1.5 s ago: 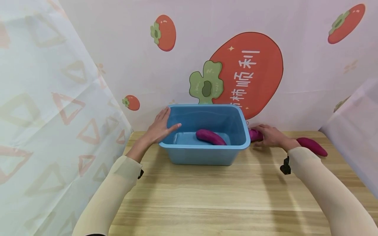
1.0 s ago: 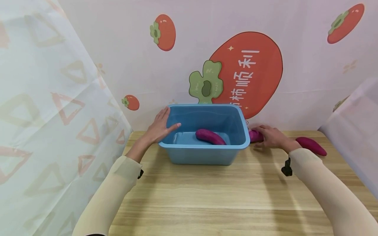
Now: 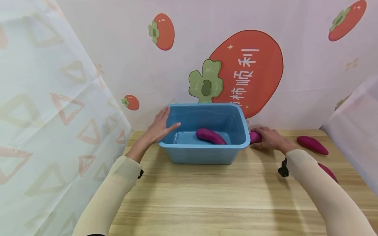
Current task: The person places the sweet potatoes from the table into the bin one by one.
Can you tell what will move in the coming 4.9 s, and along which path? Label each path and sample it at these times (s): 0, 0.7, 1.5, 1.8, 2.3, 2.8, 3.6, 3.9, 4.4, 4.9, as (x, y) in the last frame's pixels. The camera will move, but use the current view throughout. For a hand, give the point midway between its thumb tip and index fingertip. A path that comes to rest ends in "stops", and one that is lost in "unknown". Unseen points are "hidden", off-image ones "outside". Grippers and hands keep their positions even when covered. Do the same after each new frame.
purple sweet potato: (258, 137) (257, 136) (258, 135) (258, 134) (259, 132) (262, 129) (266, 125) (267, 123) (267, 119) (265, 118)
right hand: (252, 139) (252, 138) (254, 137) (254, 136) (256, 135) (259, 131) (263, 127) (263, 125) (263, 122) (260, 119)

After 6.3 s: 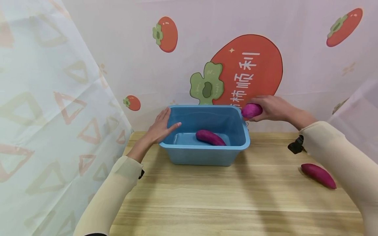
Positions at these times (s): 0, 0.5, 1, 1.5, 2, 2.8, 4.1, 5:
purple sweet potato: (253, 111) (247, 110) (241, 109) (234, 109) (227, 109) (218, 110) (203, 110) (197, 111)
right hand: (249, 114) (243, 112) (238, 112) (232, 111) (224, 112) (215, 114) (201, 113) (194, 114)

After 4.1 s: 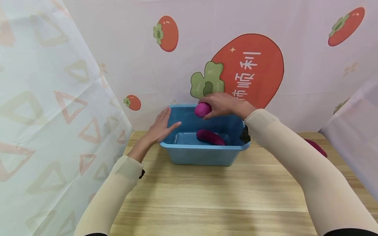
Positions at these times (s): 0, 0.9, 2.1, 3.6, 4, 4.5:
purple sweet potato: (204, 110) (198, 111) (192, 129) stops
right hand: (201, 113) (195, 114) (196, 111) (213, 112) (219, 113) (228, 114)

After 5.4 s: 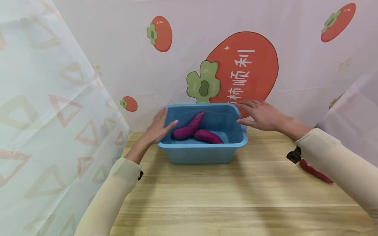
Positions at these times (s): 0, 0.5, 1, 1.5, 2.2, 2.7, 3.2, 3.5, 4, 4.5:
right hand: (238, 115) (245, 118) (254, 121) (261, 130) (271, 143) (280, 151) (288, 157) (294, 161) (299, 166) (302, 170)

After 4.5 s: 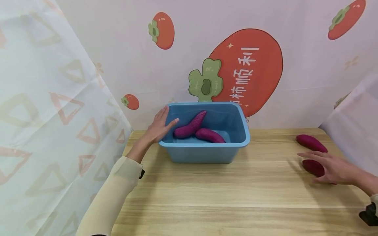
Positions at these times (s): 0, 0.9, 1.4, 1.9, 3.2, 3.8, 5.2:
dark red sweet potato: (318, 170) (318, 171) (318, 173) (318, 172) (314, 160) (310, 153) (300, 137)
right hand: (306, 171) (310, 173) (309, 172) (309, 170) (308, 158) (304, 150) (292, 136)

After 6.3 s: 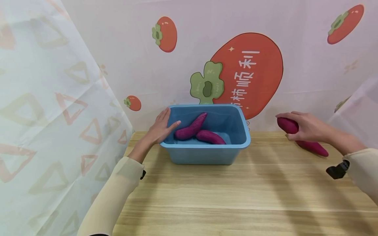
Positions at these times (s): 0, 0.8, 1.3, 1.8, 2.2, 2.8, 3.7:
dark red sweet potato: (291, 128) (284, 125) (278, 123) (273, 121) (268, 120) (259, 118) (243, 115)
right hand: (283, 127) (276, 124) (270, 122) (264, 121) (259, 120) (249, 118) (235, 115)

